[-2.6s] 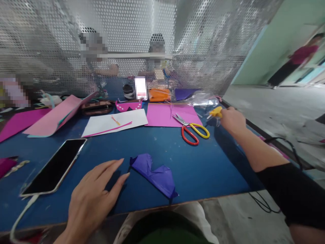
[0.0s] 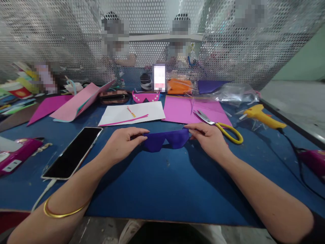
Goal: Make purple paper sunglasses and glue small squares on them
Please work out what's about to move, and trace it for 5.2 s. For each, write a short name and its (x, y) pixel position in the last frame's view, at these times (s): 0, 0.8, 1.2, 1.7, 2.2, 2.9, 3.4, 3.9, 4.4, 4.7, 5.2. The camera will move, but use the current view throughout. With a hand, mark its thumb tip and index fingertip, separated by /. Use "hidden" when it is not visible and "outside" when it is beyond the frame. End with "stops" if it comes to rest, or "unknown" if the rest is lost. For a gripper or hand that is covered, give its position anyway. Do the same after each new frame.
short yellow and pink paper strips: (132, 113) (132, 113) (132, 113) (132, 113) (132, 113) (132, 116) (139, 114) (152, 111) (166, 139) (124, 112) (119, 109)
left hand: (146, 136)/(150, 132) (137, 128)/(140, 132) (137, 137)/(140, 136) (136, 139)/(140, 138) (135, 137)/(139, 135) (135, 114)/(135, 109) unknown
right hand: (189, 130)/(184, 127) (197, 124)/(192, 123) (196, 126)/(191, 125) (192, 132)/(186, 131) (199, 126)/(194, 125) (192, 130)/(187, 131) (190, 132)/(184, 133) (194, 124)/(188, 124) (174, 127)/(173, 136) (167, 113)/(165, 112) (158, 128)/(155, 121)

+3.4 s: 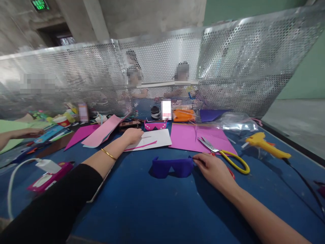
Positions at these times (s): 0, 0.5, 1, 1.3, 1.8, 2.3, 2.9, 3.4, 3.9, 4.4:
purple paper sunglasses: (172, 167) (172, 167) (172, 167) (172, 167) (172, 167) (169, 167) (193, 170) (192, 167) stops
white paper sheet: (149, 140) (149, 140) (149, 140) (149, 140) (149, 140) (149, 140) (149, 140) (142, 138) (142, 148) (142, 162)
long magenta paper strip: (142, 146) (142, 146) (142, 146) (142, 146) (142, 146) (142, 146) (142, 146) (142, 146) (142, 146) (130, 172)
short yellow and pink paper strips: (151, 142) (162, 142) (174, 166) (142, 144) (138, 140) (141, 144) (147, 148) (149, 160) (152, 174) (156, 191)
right hand: (196, 159)/(191, 160) (197, 153)/(193, 152) (179, 157)/(179, 165) (174, 142)/(173, 141) (167, 153)/(164, 147) (168, 163)/(169, 159) (198, 162)/(195, 167) (198, 162)/(195, 166) (199, 160)/(197, 163) (200, 161)/(197, 163)

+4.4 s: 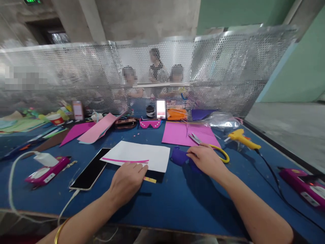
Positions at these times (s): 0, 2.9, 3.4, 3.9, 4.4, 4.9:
purple paper sunglasses: (183, 158) (232, 158) (218, 157) (216, 165) stops
red and yellow scissors: (202, 144) (251, 133) (232, 140) (248, 152) (178, 178) (173, 179)
long magenta paper strip: (126, 161) (132, 148) stops
short yellow and pink paper strips: (149, 180) (158, 164) (158, 162) (157, 161) (152, 161) (153, 162)
left hand: (142, 170)/(146, 168) (158, 163)/(157, 170) (158, 162)/(157, 170) (158, 161)/(156, 166) (154, 159)/(155, 164) (155, 161)/(156, 166)
right hand: (188, 153)/(186, 156) (240, 145)/(257, 129) (236, 146)/(243, 128) (228, 169)/(219, 155) (179, 196)/(174, 173) (178, 196)/(170, 174)

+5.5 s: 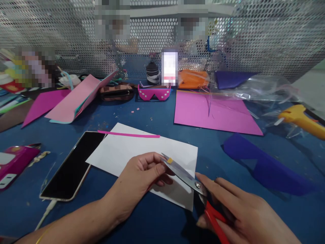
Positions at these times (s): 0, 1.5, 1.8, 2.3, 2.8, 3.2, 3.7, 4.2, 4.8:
short yellow and pink paper strips: (169, 161) (161, 174) (161, 175) (155, 182) (160, 169) (161, 171) (160, 173) (166, 166) (166, 167)
left hand: (173, 163)/(172, 169) (174, 164)/(175, 173) (174, 165)/(176, 172) (173, 162)/(174, 173) (169, 160)/(169, 160) (168, 161)/(168, 164) (168, 164)/(168, 165) (170, 162)/(169, 166) (173, 164)/(172, 171)
right hand: (209, 209)/(193, 176) (213, 208)/(193, 177) (216, 212)/(194, 179) (217, 209)/(198, 177) (212, 207)/(199, 173) (212, 206)/(197, 174) (213, 201)/(196, 175) (214, 206)/(196, 177) (216, 208)/(195, 177)

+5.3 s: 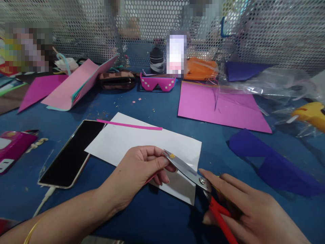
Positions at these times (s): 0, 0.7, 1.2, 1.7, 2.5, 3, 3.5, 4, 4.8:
short yellow and pink paper strips: (168, 160) (168, 160) (169, 159) (165, 154) (169, 155) stops
left hand: (176, 158)/(174, 165) (176, 159)/(173, 164) (174, 155)/(172, 163) (170, 152)/(169, 149) (172, 154)/(170, 151) (173, 156)/(172, 159) (173, 156)/(174, 163) (172, 155)/(175, 162) (173, 156)/(175, 164)
right hand: (218, 202)/(197, 171) (218, 203)/(197, 172) (217, 199)/(200, 170) (209, 206)/(202, 168) (215, 203)/(198, 173) (218, 202)/(198, 172) (219, 206)/(198, 173) stops

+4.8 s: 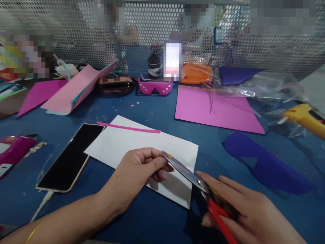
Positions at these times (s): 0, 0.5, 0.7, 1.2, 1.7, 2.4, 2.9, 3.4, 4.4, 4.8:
red and yellow scissors: (200, 182) (209, 177) (207, 179) (201, 180) stops
short yellow and pink paper strips: (167, 157) (164, 155) (164, 154) (165, 153) (166, 157) (167, 156) (166, 156) (167, 156) (161, 154) (160, 152)
left hand: (170, 158)/(171, 166) (170, 154)/(169, 161) (167, 153)/(167, 154) (167, 154)/(165, 157) (167, 156)/(165, 159) (169, 158)/(169, 161) (169, 158)/(171, 165) (171, 158)/(171, 166) (166, 151)/(164, 155) (166, 150)/(161, 151)
right hand: (213, 206)/(193, 173) (216, 203)/(201, 169) (214, 207)/(201, 170) (213, 205)/(196, 170) (213, 205)/(194, 173) stops

